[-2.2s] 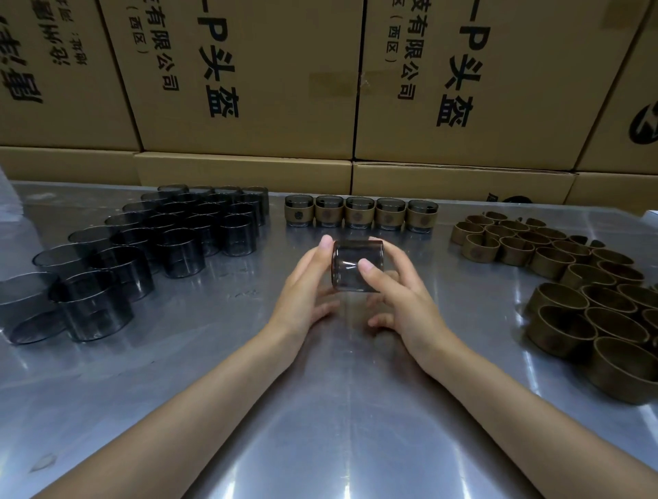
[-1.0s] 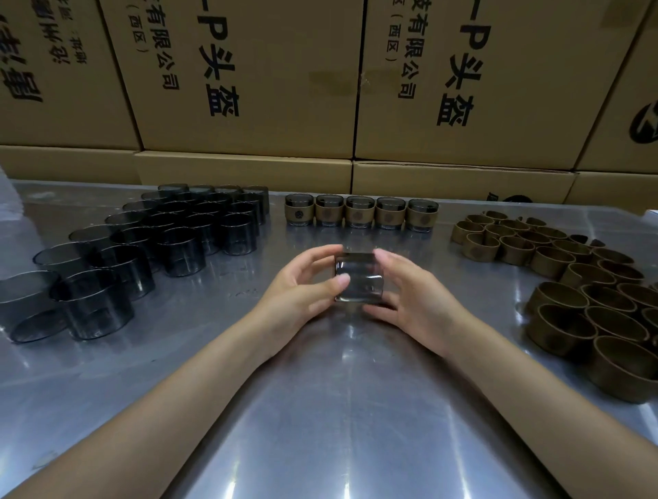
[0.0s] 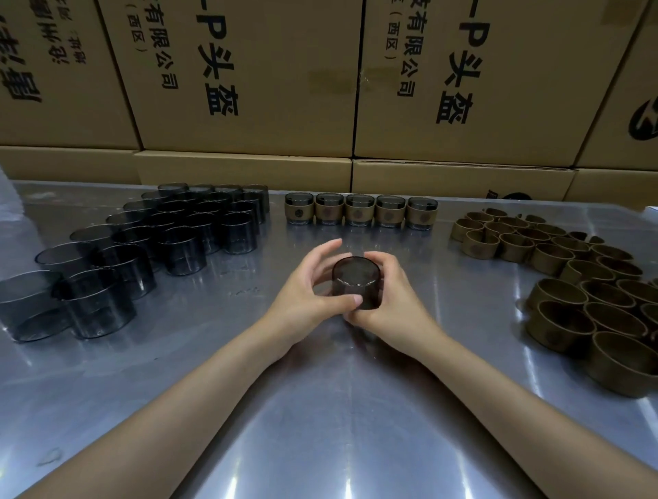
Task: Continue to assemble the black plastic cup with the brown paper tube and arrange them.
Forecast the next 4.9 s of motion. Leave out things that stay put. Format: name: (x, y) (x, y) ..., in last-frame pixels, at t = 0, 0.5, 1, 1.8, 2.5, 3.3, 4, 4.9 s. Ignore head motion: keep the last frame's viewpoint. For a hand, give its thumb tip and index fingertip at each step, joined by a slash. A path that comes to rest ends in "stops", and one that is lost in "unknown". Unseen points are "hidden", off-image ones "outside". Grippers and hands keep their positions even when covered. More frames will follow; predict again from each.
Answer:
smoky black plastic cup: (356, 282) (358, 292) (358, 292) (358, 292) (358, 292) (358, 292) (359, 289) (373, 283)
brown paper tube: (560, 328) (560, 328) (490, 296) (404, 248) (362, 270) (367, 266) (363, 267) (374, 287)
left hand: (359, 304)/(343, 245) (349, 265)/(347, 243) (346, 261)/(350, 246) (364, 258)/(355, 247) (334, 241)/(362, 237) (361, 262)/(372, 261) (339, 263)/(363, 261) (355, 294)/(356, 269)
right hand: (343, 307)/(362, 252) (439, 301)/(448, 263) (427, 296)/(416, 276) (398, 267)/(401, 265) (346, 295)/(366, 241) (378, 267)/(368, 232) (374, 279)/(358, 268) (385, 289)/(362, 275)

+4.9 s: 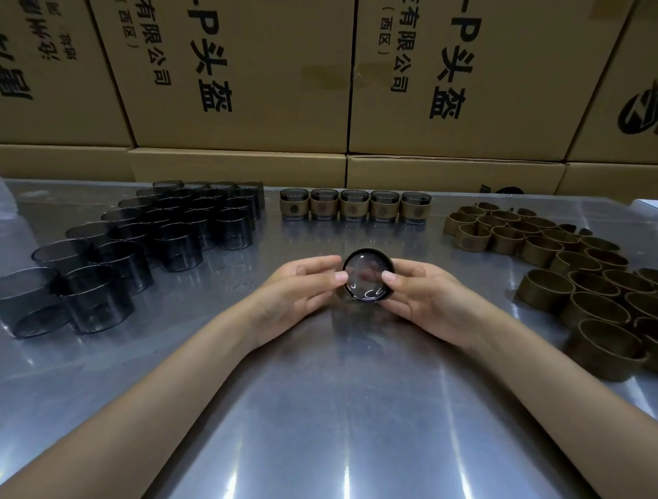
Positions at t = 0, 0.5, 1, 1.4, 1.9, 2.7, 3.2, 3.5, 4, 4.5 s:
smoky black plastic cup: (367, 276) (383, 279) (368, 309) (360, 293) (326, 261) (294, 215) stops
brown paper tube: (367, 278) (381, 289) (367, 294) (360, 293) (326, 265) (295, 217) stops
left hand: (349, 286)/(351, 263) (364, 283)/(391, 280) (337, 237)/(356, 284) (360, 274)/(351, 282) (334, 268)/(313, 236) (295, 213)/(273, 198) (291, 212)/(275, 201) (290, 219)/(270, 198) (274, 251)/(263, 220) (210, 275)/(174, 215)
right hand: (378, 281)/(356, 268) (410, 270)/(362, 270) (384, 239)/(369, 275) (368, 259)/(370, 279) (369, 257)/(371, 251) (365, 275)/(362, 265) (365, 277)/(361, 266) stops

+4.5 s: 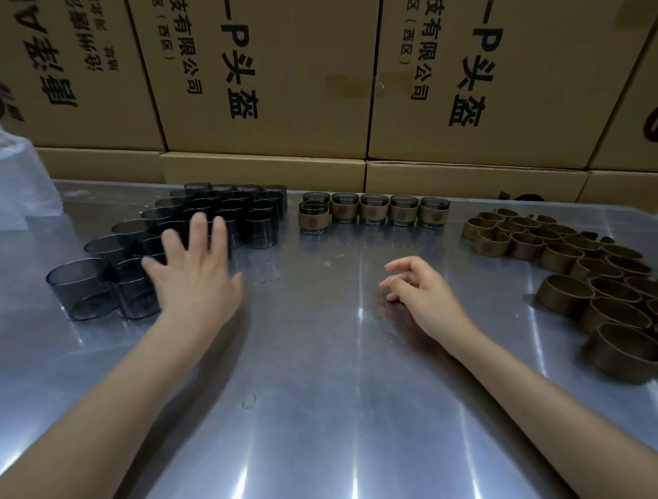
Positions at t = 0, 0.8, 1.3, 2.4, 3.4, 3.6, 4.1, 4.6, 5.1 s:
smoky black plastic cup: (138, 288) (361, 271) (380, 270) (386, 268) (405, 251) (400, 258) (406, 270) (426, 264) (404, 258)
left hand: (242, 270)/(212, 214) (376, 292)/(344, 245) (398, 284)/(382, 244) (382, 272)/(390, 245) (409, 273)/(398, 228) (420, 270)/(403, 235) (423, 244)/(424, 237) (407, 273)/(426, 233) (442, 274)/(422, 239)
right hand: (392, 276)/(385, 268) (387, 292)/(378, 259) (364, 299)/(374, 250) (369, 300)/(376, 258) (413, 244)/(394, 248) (420, 232)/(390, 265) (417, 234)/(390, 286) (411, 243)/(393, 288) (420, 236)/(403, 283)

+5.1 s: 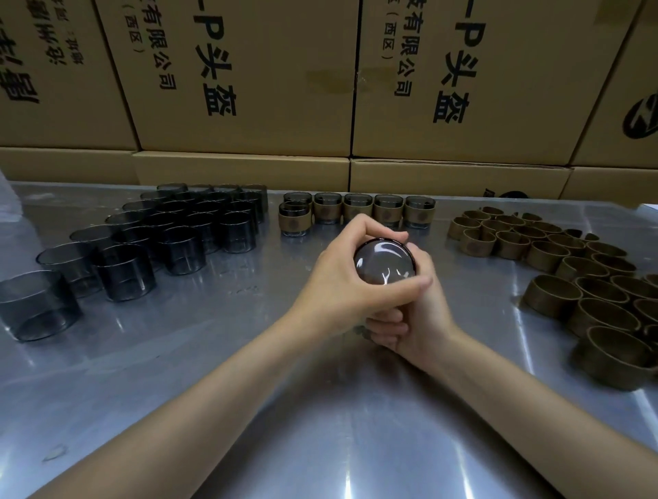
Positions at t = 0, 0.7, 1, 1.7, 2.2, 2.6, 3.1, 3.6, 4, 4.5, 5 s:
smoky black plastic cup: (385, 265) (377, 261) (363, 267) (367, 271) (374, 272) (361, 272) (371, 280) stops
brown paper tube: (551, 296) (551, 296) (551, 296) (551, 296) (551, 296) (551, 296) (551, 296) (563, 298) (460, 274) (461, 248) (385, 258)
left hand: (425, 281)/(404, 244) (351, 226)/(366, 247) (354, 244)/(357, 241) (366, 252)/(369, 264) (367, 270)/(360, 246) (367, 275)/(348, 247) (376, 296)/(354, 238) (358, 261)/(352, 237) (357, 260)/(354, 239) (361, 262)/(357, 241) (366, 254)/(375, 258)
right hand: (403, 239)/(385, 291) (391, 243)/(374, 245) (380, 278)/(370, 227) (377, 279)/(371, 237) (381, 273)/(372, 243) (358, 298)/(363, 252) (355, 299)/(380, 250) (468, 281)/(497, 256) (440, 276)/(444, 240) (437, 255)/(464, 219) (363, 282)/(378, 222)

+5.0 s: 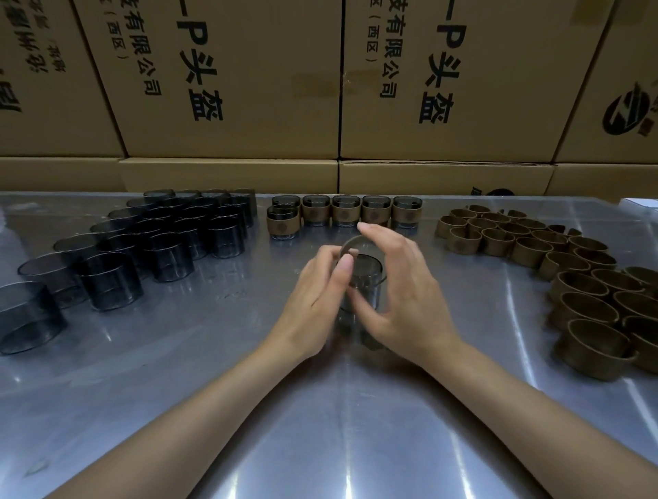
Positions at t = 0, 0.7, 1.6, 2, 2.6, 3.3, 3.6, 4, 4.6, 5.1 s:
smoky black plastic cup: (360, 285) (360, 284) (362, 278) (360, 270) (362, 268) (356, 264) (365, 270) (368, 264) (363, 308) (366, 301)
brown paper tube: (363, 259) (362, 261) (364, 253) (359, 248) (363, 248) (355, 274) (364, 280) (368, 274) (361, 292) (366, 301)
left hand: (349, 255)/(361, 259) (351, 259)/(361, 249) (345, 249)/(366, 253) (339, 246)/(361, 249) (343, 246)/(360, 250) (345, 251)/(341, 244) (348, 249)/(376, 264) (348, 245)/(377, 260) (330, 235)/(335, 286) (382, 295)/(349, 295)
right hand: (349, 283)/(361, 223) (379, 256)/(356, 242) (366, 256)/(356, 245) (371, 255)/(360, 237) (379, 247)/(383, 217) (372, 255)/(347, 261) (394, 264)/(356, 268) (398, 243)/(354, 258) (376, 229)/(377, 280) (387, 243)/(379, 284)

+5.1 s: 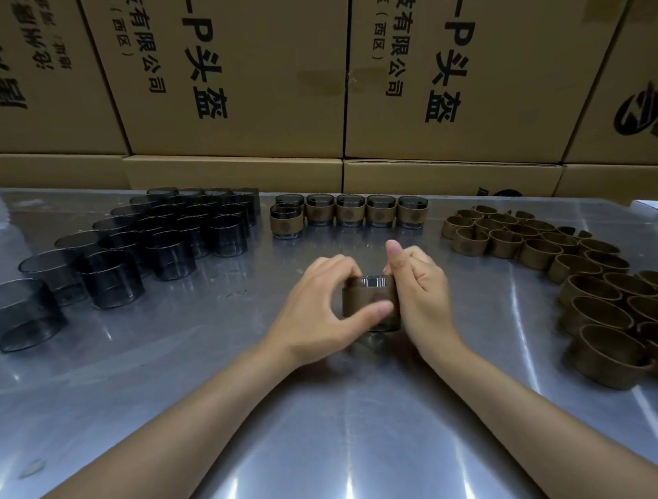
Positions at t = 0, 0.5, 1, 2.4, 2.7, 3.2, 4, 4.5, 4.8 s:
smoky black plastic cup: (370, 303) (327, 241) (319, 220) stops
brown paper tube: (370, 303) (328, 245) (321, 224) stops
left hand: (387, 297)/(353, 297) (335, 253)/(319, 237) (327, 228)/(322, 211) (324, 223)/(323, 208) (319, 225)/(325, 209) (321, 227)/(286, 186) (315, 231)/(268, 199) (231, 292)/(213, 251) (131, 277)/(72, 251)
right hand: (393, 244)/(384, 286) (385, 256)/(374, 271) (377, 268)/(368, 280) (375, 271)/(365, 281) stops

